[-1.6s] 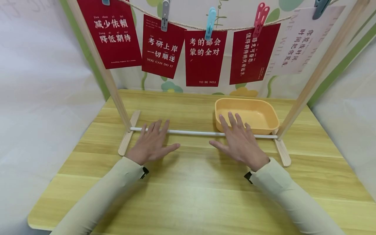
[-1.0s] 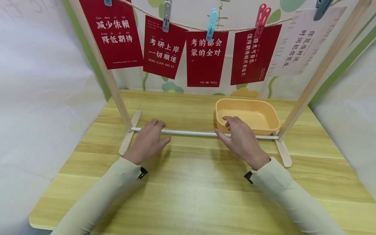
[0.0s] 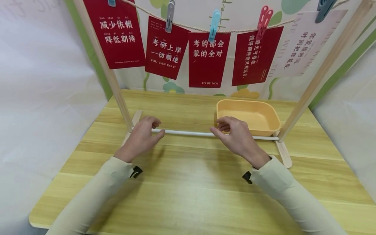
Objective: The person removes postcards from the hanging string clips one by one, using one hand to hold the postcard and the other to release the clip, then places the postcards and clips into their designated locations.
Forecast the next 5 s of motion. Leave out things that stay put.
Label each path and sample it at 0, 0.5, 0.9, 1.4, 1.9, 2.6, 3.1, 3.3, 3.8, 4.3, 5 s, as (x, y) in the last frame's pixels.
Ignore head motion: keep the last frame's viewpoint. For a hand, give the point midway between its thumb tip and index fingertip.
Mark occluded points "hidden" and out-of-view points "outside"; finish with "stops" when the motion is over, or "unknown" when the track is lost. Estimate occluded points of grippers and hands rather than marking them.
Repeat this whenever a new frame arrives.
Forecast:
left hand: (161, 128) (156, 124) (152, 122) (144, 112) (133, 100) (123, 84) (119, 74) (117, 74) (100, 66) (97, 63) (96, 63)
right hand: (213, 127) (210, 126) (208, 125) (204, 123) (199, 121) (192, 119) (189, 116) (187, 114) (185, 110) (176, 100) (160, 78)

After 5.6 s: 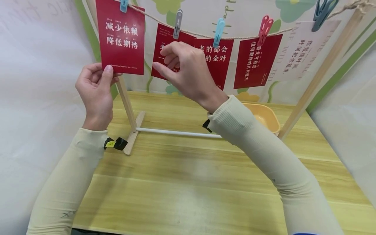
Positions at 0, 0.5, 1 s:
right hand: (157, 60) (149, 44) (137, 26)

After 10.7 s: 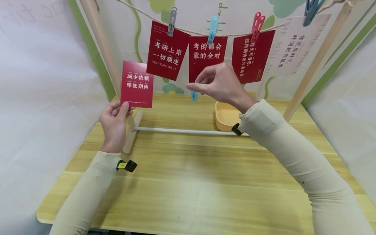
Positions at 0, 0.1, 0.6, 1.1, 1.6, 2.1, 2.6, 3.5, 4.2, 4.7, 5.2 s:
red postcard reading 减少依赖 降低期待: (137, 85) (138, 86) (143, 89) (150, 95) (153, 99) (154, 103) (154, 105) (157, 109) (160, 110) stops
light blue clothespin: (194, 95) (197, 96) (206, 103) (215, 106) (220, 107) (223, 109) (224, 110) (226, 115) (226, 117) stops
left hand: (124, 101) (124, 101) (129, 104) (137, 108) (141, 112) (142, 114) (142, 116) (147, 117) stops
right hand: (192, 86) (194, 88) (204, 95) (213, 99) (219, 101) (222, 102) (223, 104) (225, 110) (224, 112) stops

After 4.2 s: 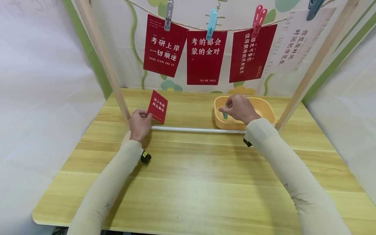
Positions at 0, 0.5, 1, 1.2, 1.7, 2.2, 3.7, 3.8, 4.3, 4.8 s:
left hand: (148, 113) (148, 113) (147, 112) (147, 113) (149, 110) (150, 107) (151, 103) (151, 103) (150, 101) (150, 99)
right hand: (224, 109) (224, 111) (224, 112) (224, 111) (219, 106) (215, 106) (209, 107) (208, 107) (206, 106) (203, 105)

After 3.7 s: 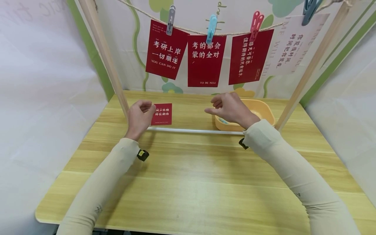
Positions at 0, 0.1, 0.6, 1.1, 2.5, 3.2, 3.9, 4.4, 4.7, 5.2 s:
left hand: (152, 104) (153, 104) (152, 103) (151, 100) (151, 93) (155, 88) (152, 81) (151, 70) (148, 68) (149, 71)
right hand: (209, 108) (209, 108) (206, 107) (203, 106) (200, 99) (197, 93) (197, 86) (196, 82) (195, 79) (193, 68)

